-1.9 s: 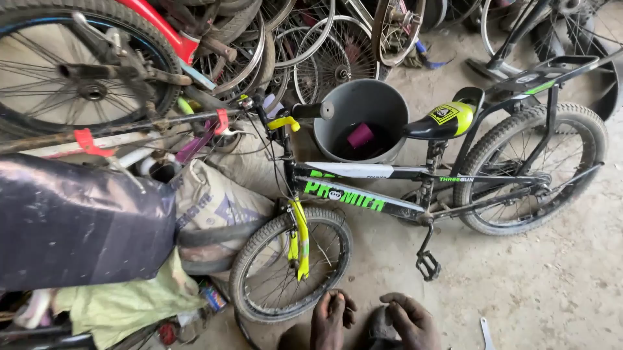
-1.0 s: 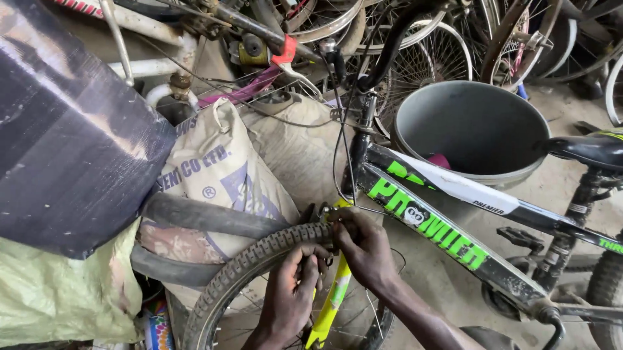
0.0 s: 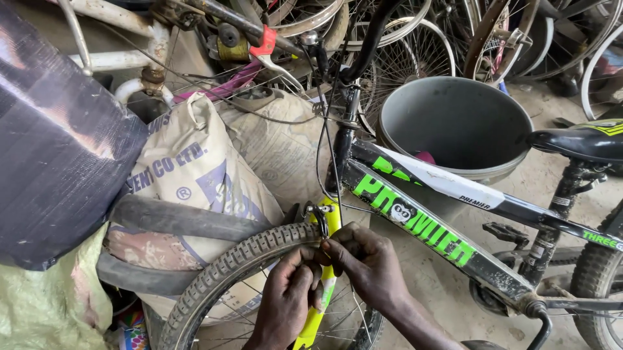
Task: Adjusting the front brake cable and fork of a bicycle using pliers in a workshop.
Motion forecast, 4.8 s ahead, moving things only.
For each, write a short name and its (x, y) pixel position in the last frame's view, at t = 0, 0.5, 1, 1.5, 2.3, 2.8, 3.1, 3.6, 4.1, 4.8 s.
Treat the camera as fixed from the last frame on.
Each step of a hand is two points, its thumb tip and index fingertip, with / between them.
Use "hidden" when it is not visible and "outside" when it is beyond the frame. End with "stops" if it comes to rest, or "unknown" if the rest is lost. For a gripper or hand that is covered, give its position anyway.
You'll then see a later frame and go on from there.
black and neon yellow bicycle: (446, 238) (446, 238) (450, 240) (454, 234) (424, 236) stops
left hand: (310, 273)/(325, 271) (316, 267)/(336, 270) (306, 241)/(309, 267) (296, 212)/(294, 201) (308, 213)/(304, 210) (311, 208)/(307, 207) stops
right hand: (325, 249)/(327, 248) (333, 247)/(331, 244) (335, 252)/(329, 243) (391, 234)/(387, 220) (350, 212)/(348, 208) (350, 211)/(346, 208) (349, 211)/(345, 211) (350, 210)/(344, 213) stops

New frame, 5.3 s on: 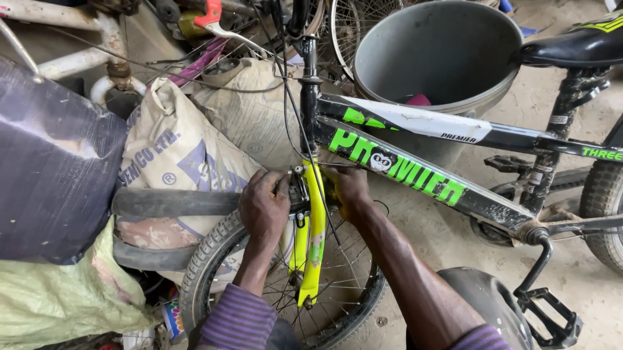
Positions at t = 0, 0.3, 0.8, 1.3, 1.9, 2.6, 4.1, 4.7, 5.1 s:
left hand: (285, 177)/(283, 178) (285, 180)/(284, 180) (286, 177)/(284, 178) (286, 175)/(285, 175) (287, 174)/(285, 174) (286, 173)/(284, 170) (287, 175)/(284, 170) (288, 177)/(287, 171) (278, 177)/(278, 162)
right hand: (326, 167)/(325, 171) (324, 168)/(323, 174) (328, 168)/(327, 173) (326, 169)/(324, 168) (327, 167)/(327, 173) (325, 165)/(323, 173) (334, 167)/(334, 172) (332, 178)/(330, 177) (345, 181)/(338, 178)

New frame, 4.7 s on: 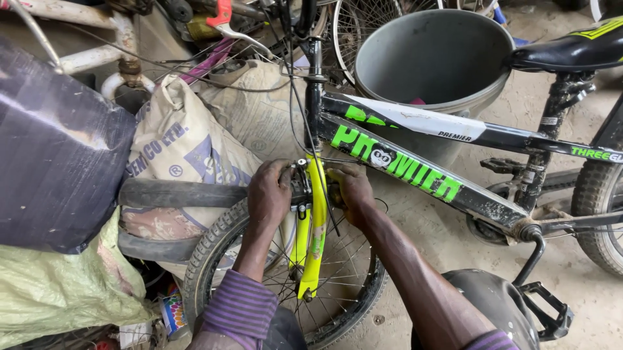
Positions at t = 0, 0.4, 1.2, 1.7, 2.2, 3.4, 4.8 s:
black brake cable: (310, 134) (310, 134) (302, 136) (296, 145) (299, 151) (340, 46) (326, 62)
black and neon yellow bicycle: (433, 180) (429, 180) (418, 178) stops
left hand: (289, 169)/(288, 164) (280, 168)/(280, 155) (294, 167)/(293, 156) (295, 162)/(294, 168) (297, 164)/(297, 162) (302, 165)/(301, 160) (307, 167)/(303, 161)
right hand: (330, 172)/(328, 171) (343, 174)/(336, 172) (319, 221)/(323, 217) (317, 218)/(331, 229) (334, 235)/(333, 242) (299, 114)/(302, 112) (288, 135)/(291, 130)

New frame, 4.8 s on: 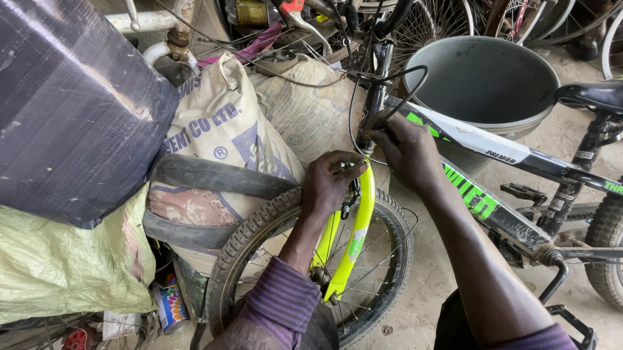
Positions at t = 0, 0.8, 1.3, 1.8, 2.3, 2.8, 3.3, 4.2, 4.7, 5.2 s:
black brake cable: (425, 72) (431, 98) (434, 96) (434, 96) (439, 95) (446, 93) (440, 114) (391, 153) stops
right hand: (367, 135)/(371, 131) (363, 159)/(366, 158) (364, 160)/(366, 157) (366, 159)/(364, 157) (429, 108)/(418, 112) (452, 97)/(433, 98) (448, 106)/(435, 114) (391, 170)/(390, 194) (394, 165)/(396, 188) (392, 163)/(396, 187)

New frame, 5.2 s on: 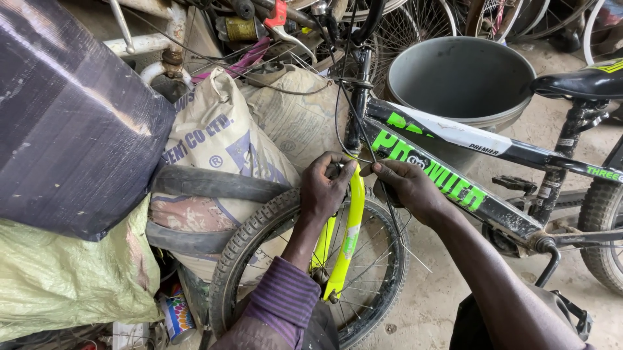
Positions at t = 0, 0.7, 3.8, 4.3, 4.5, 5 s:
black brake cable: (372, 154) (375, 154) hidden hidden hidden (500, 203)
right hand: (370, 162)/(376, 184) (383, 175)/(387, 200) unknown

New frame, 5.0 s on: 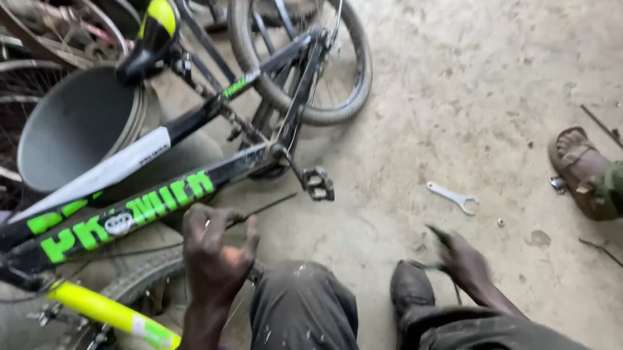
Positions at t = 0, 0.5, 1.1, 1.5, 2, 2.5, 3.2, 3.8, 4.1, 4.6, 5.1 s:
green-handled pliers: (438, 255) (392, 266) (392, 266) (393, 270) (377, 236) (296, 264) (212, 291) (250, 258) (239, 249) (227, 259) (236, 248)
black brake cable: (170, 244) (166, 285) (167, 274) (177, 279) (175, 285) (156, 294) (121, 295) (143, 309) (141, 302) (146, 305) (141, 311)
left hand: (251, 227)/(239, 226) (267, 249)/(256, 253) (270, 242)/(255, 244) (264, 239)/(255, 243) (260, 231)/(251, 235) (237, 215)/(231, 225) (239, 240)/(235, 240) (230, 230)/(225, 241) (240, 233)/(234, 237) (235, 236)/(233, 225) (229, 236)/(230, 230)
right hand: (444, 259)/(444, 247) (433, 259)/(422, 241) (353, 255)/(346, 245) (394, 272)/(388, 262) (401, 210)/(398, 213) (331, 234)/(315, 201) (276, 264)/(271, 266) (298, 265)/(285, 241) (287, 247)/(283, 245) (270, 248)/(274, 249) (262, 246)/(265, 225)

